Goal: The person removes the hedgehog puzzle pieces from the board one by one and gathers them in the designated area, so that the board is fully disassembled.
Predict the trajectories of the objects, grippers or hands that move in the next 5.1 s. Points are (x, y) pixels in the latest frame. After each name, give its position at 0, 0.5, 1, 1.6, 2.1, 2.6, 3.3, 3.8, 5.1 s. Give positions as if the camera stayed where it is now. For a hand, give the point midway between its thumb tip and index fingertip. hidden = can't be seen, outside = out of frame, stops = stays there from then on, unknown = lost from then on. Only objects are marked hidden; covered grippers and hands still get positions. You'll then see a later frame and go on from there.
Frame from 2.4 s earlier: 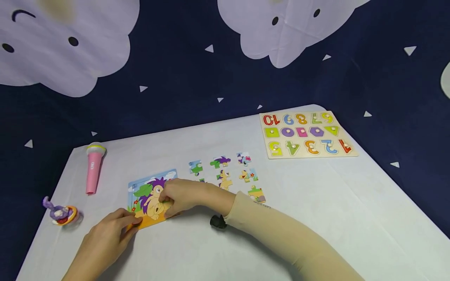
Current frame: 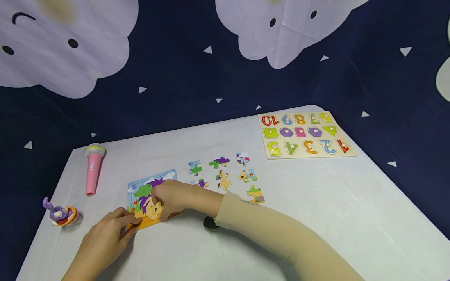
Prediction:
puzzle piece with hedgehog belly and feet: (155, 211) (155, 210) (164, 205) (189, 195) (212, 195) (227, 198) (228, 201) stops
right hand: (159, 214) (159, 213) (167, 206) (193, 196) (217, 196) (232, 199) (234, 204) (234, 205) (203, 196)

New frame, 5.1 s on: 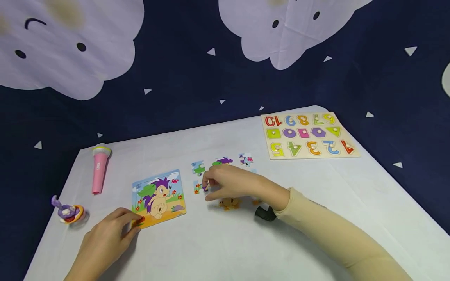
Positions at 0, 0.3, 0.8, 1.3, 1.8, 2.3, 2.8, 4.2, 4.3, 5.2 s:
corner puzzle piece with red logo: (143, 217) (143, 217) (143, 217) (143, 217) (143, 217) (143, 217) (141, 218) (141, 217) (141, 217) (173, 202)
right hand: (206, 196) (189, 197) (165, 205) (150, 217) (150, 220) (149, 219) (149, 220) (149, 219) (150, 218) (178, 202)

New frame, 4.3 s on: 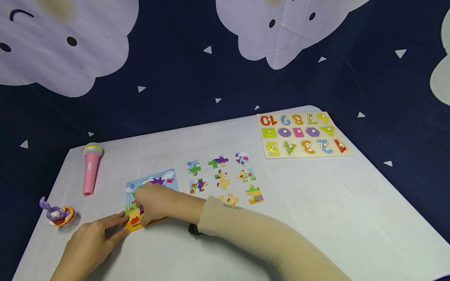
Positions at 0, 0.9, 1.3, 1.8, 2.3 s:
corner puzzle piece with red logo: (136, 218) (169, 202) (188, 202) (199, 208) (198, 209)
right hand: (145, 219) (174, 202) (195, 204) (204, 210) (204, 211)

